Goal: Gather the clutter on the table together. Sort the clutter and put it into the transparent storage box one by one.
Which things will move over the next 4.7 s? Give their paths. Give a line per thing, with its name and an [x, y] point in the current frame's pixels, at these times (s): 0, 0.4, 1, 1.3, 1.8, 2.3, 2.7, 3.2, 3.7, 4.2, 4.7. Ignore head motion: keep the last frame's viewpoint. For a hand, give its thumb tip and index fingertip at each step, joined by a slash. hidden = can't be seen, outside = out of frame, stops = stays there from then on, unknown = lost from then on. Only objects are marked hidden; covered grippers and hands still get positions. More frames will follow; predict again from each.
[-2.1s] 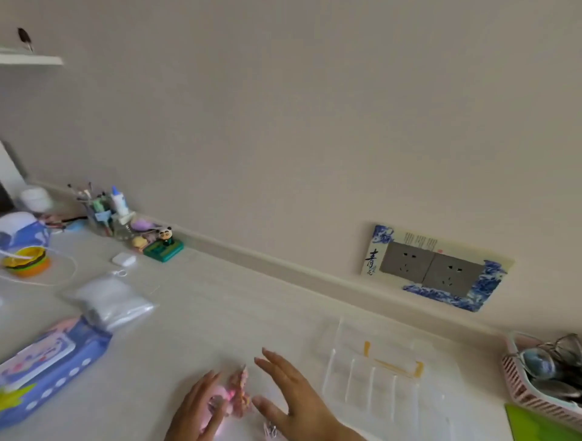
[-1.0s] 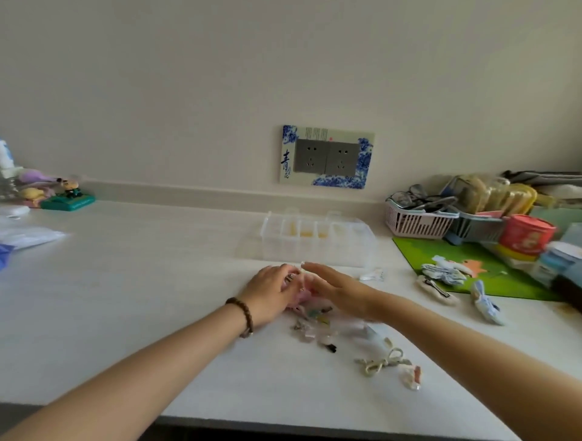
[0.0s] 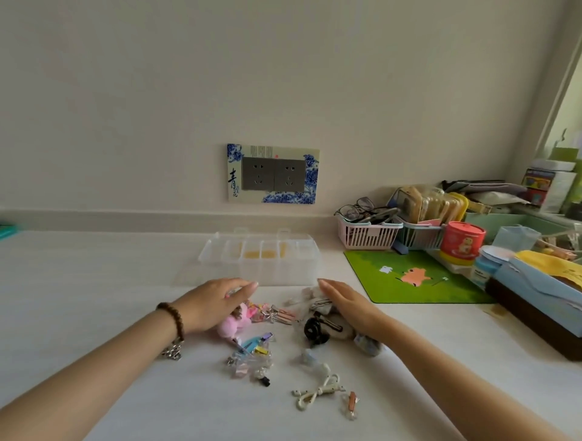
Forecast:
pink plush hair clip: [233, 323] [237, 323] [239, 327] [233, 320] [234, 323] [246, 321] [236, 340] [227, 337] stops
transparent storage box: [260, 260] [260, 260] [260, 260] [260, 260] [260, 260] [260, 260] [260, 260] [260, 260] [262, 260] [264, 271] [265, 273]
blue floral bow clip: [366, 342] [320, 350] [316, 343] [314, 340] [311, 353] [309, 355] stops
blue floral bow clip: [322, 305] [284, 310] [286, 309] [286, 308] [279, 313] [279, 316] [279, 319] [279, 323] [287, 321] stops
small white plush clip: [305, 295] [274, 298] [280, 297] [283, 296] [271, 299] [275, 301] [275, 301] [264, 309] [271, 309] stops
white fluffy snap clip: [333, 326] [290, 339] [281, 341] [275, 342] [275, 342] [280, 340] [276, 354] stops
black claw clip: [315, 331] [315, 331] [273, 348] [263, 347] [263, 347] [266, 345] [258, 360] stops
cream cord bow clip: [318, 392] [318, 392] [318, 392] [318, 392] [318, 392] [288, 369] [282, 388] [284, 396] stops
clear clip with pink star: [247, 366] [247, 366] [240, 376] [240, 367] [233, 374] [224, 382] stops
left hand: [257, 282]/[258, 283] [252, 292]/[255, 284] [251, 330]/[246, 294] [250, 392]/[235, 291] [255, 357]/[245, 291] [271, 281]/[282, 289] [261, 299]/[277, 305] [248, 270]/[266, 286] [243, 253]/[246, 247] [241, 261]/[249, 270] [243, 265]/[254, 260]
right hand: [320, 281]/[316, 277] [281, 285]/[279, 278] [256, 366]/[267, 305] [291, 287]/[289, 278] [275, 296]/[272, 286] [267, 375]/[269, 311] [261, 399]/[259, 328] [276, 302]/[267, 297] [293, 258]/[291, 251] [307, 271]/[298, 265] [310, 274]/[304, 260]

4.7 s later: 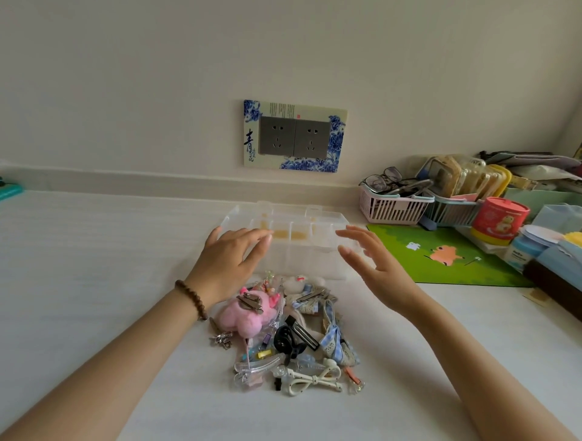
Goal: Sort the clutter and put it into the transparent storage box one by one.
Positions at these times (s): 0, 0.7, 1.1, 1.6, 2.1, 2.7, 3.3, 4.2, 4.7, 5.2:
blue floral bow clip: [334, 336] [336, 340] [359, 305] [356, 232] [348, 259] stops
blue floral bow clip: [312, 299] [312, 299] [312, 299] [312, 299] [312, 299] [312, 299] [325, 292] [348, 239] stops
left hand: [267, 236]/[275, 231] [268, 246]/[282, 233] [267, 243]/[282, 233] [270, 246]/[283, 235] stops
right hand: [342, 249]/[332, 233] [316, 317]/[335, 318] [343, 282]/[340, 289] [352, 213]/[353, 216] [350, 212]/[338, 230] [338, 256]/[330, 253] [334, 303]/[331, 285] [335, 225]/[343, 226] [352, 227]/[343, 239] [355, 236]/[343, 246]

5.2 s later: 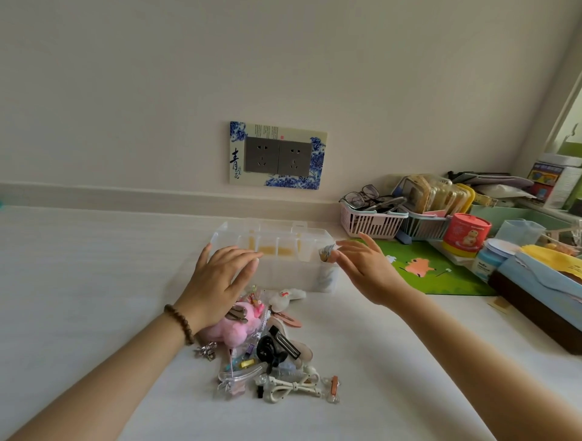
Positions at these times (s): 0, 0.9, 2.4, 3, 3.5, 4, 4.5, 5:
white fluffy snap clip: [286, 343] [286, 343] [286, 343] [293, 310] [286, 253] [315, 237] [311, 260] hidden
left hand: [253, 261]/[265, 252] [251, 262]/[264, 253] [254, 262]/[263, 254] [270, 267]/[282, 255] [283, 268]/[285, 263] [252, 248]/[254, 232] [249, 255]/[252, 242] [249, 257]/[257, 254]
right hand: [334, 250]/[324, 259] [293, 313]/[294, 300] [296, 323]/[306, 325] [305, 312]/[308, 320] [302, 240]/[293, 240] [313, 223]/[319, 216] [311, 229]/[305, 253] [279, 283]/[275, 280]

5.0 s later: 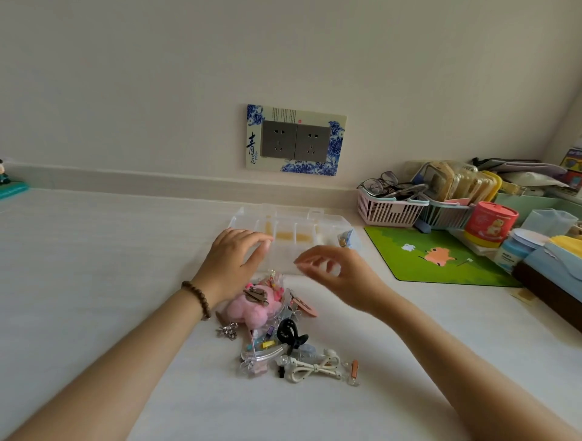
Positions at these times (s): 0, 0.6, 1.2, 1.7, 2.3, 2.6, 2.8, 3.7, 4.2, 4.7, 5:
pink plush hair clip: [252, 306] [252, 306] [252, 306] [254, 302] [251, 216] [254, 203] [245, 218] [241, 245] stops
salmon pink snap clip: [305, 306] [322, 270] hidden hidden hidden hidden hidden hidden hidden hidden hidden
small pale pink clip: hidden hidden [288, 286] [288, 286] [288, 286] [288, 286] [288, 286] [288, 286] [288, 281] [305, 227] [302, 238]
left hand: [269, 241]/[275, 238] [265, 240]/[273, 238] [270, 241]/[275, 236] [271, 321]/[277, 286] [253, 211]/[256, 191] [214, 197]/[220, 187] [213, 224]/[223, 214] [242, 241]/[248, 220] [256, 252]/[250, 220] stops
right hand: [299, 267]/[294, 264] [308, 256]/[311, 257] [311, 213]/[308, 211] [295, 254]/[289, 257] [260, 211]/[238, 216] [247, 202]/[252, 198] [243, 209]/[250, 205] [272, 240]/[266, 248] [280, 280]/[280, 273] [305, 214]/[310, 213] [312, 212]/[308, 214]

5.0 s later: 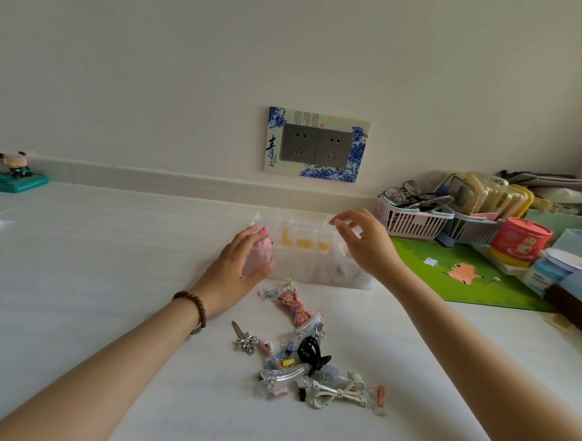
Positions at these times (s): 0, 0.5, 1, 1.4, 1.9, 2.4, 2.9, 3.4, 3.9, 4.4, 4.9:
small pale pink clip: [324, 248] [320, 271] [320, 271] hidden hidden hidden hidden hidden hidden hidden hidden
clear clip with blue star: [309, 324] [312, 322] [305, 312] [341, 236] hidden hidden hidden hidden hidden hidden hidden
pink floral bow clip: [295, 306] [295, 306] [295, 306] [295, 306] [295, 306] [308, 300] [353, 232] [353, 247] [348, 248] stops
right hand: [336, 222]/[330, 223] [322, 324]/[315, 315] [314, 310]/[313, 308] [342, 217]/[346, 215] [333, 232]/[330, 230] [307, 299]/[312, 296] [349, 228]/[356, 228] [358, 217]/[346, 236] [360, 230]/[345, 251] [306, 277]/[298, 277] [297, 295]/[289, 286]

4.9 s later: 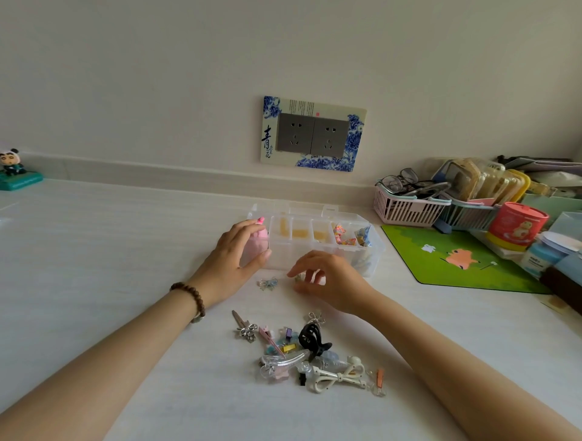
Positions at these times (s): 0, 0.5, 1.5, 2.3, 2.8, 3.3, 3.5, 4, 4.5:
small green hair clip: [298, 278] [311, 253] hidden [319, 237] stops
small light blue hair clip: [267, 284] [267, 284] [292, 260] hidden hidden hidden hidden hidden hidden
silver ornament hair clip: [315, 318] [315, 318] [315, 318] [315, 318] [308, 288] [328, 231] [327, 238] hidden hidden
silver butterfly hair clip: [245, 330] [245, 330] [245, 330] [245, 330] [245, 330] [245, 330] [245, 330] [245, 330] [244, 318]
left hand: [269, 251]/[266, 221] [271, 250]/[266, 222] [264, 245]/[268, 225] [267, 249]/[268, 227] [266, 249]/[267, 226] [266, 249]/[267, 225] [268, 250]/[267, 226] [253, 239]/[264, 227] [252, 239]/[265, 231]
right hand: [296, 284]/[288, 275] [306, 253]/[313, 247] [291, 261]/[290, 256] [319, 296]/[323, 297] [313, 277]/[315, 281] [324, 221]/[326, 222] [325, 218]/[324, 219] [242, 309]/[248, 305] [240, 323]/[252, 319]

